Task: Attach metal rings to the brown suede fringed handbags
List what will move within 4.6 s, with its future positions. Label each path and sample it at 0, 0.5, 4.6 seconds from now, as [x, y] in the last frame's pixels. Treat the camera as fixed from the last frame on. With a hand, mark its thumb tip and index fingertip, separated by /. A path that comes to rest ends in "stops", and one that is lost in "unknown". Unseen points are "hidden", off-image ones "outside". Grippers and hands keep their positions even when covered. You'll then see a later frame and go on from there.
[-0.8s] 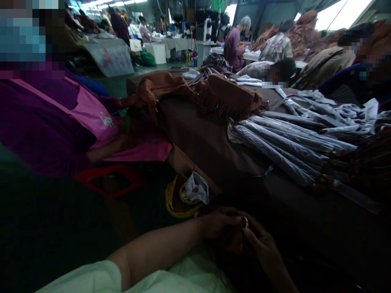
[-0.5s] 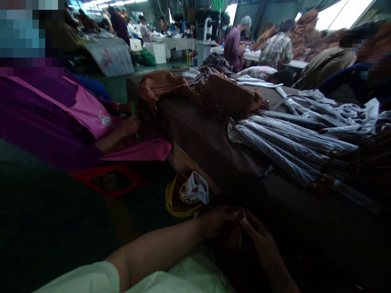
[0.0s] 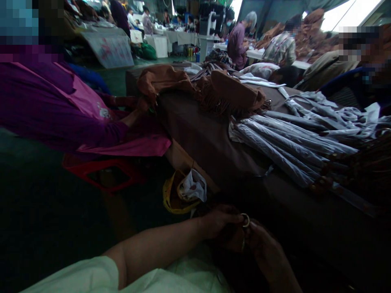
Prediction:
brown suede fringed handbag: [232, 242] [232, 245] [191, 202]
brown suede fringed handbag: [236, 93] [236, 93] [277, 61]
left hand: [243, 218]/[241, 217] [248, 224]/[242, 221] [273, 41]/[268, 42]

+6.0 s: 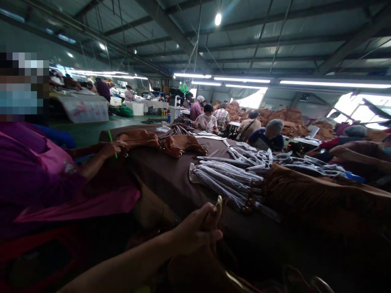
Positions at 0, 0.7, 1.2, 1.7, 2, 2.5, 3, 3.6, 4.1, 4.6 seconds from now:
brown suede fringed handbag: [205, 270] outside outside outside outside outside [216, 259] [205, 241] [191, 255] [194, 270]
white-wrapped bag strap: hidden hidden hidden hidden hidden hidden hidden [231, 187] [233, 211] [235, 248]
left hand: [221, 231]/[219, 219] [223, 268]/[216, 257] [225, 276]/[219, 263] [230, 281]/[221, 264] [226, 263]/[223, 262] [220, 257]/[218, 262] [211, 246]/[213, 247] [209, 242]/[209, 236] [200, 221]/[200, 225] [209, 232]/[205, 229]

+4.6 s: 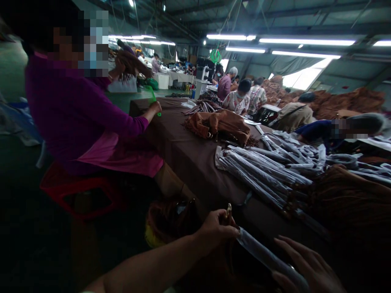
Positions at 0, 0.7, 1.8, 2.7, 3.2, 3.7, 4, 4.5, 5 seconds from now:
brown suede fringed handbag: [220, 269] [235, 275] [234, 287] outside outside outside outside outside outside
white-wrapped bag strap: [272, 260] hidden [269, 280] outside outside outside outside outside outside
left hand: [242, 234]/[234, 226] [252, 257]/[244, 235] [240, 243]/[238, 241] [245, 257]/[242, 249] [244, 254]/[241, 248] [255, 276]/[248, 244] [252, 290]/[250, 263] [249, 278]/[241, 265] outside/[243, 289]
right hand: [266, 264]/[264, 237] [253, 237]/[247, 234] [257, 242]/[252, 236] [255, 261]/[260, 277] [252, 256]/[256, 277] [253, 258]/[261, 281] [257, 271]/[259, 289] [250, 289]/outside outside

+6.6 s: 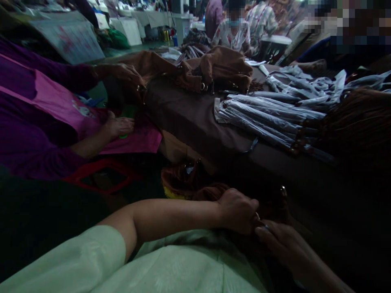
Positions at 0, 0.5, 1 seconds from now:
brown suede fringed handbag: [244, 236] [232, 211] [242, 227]

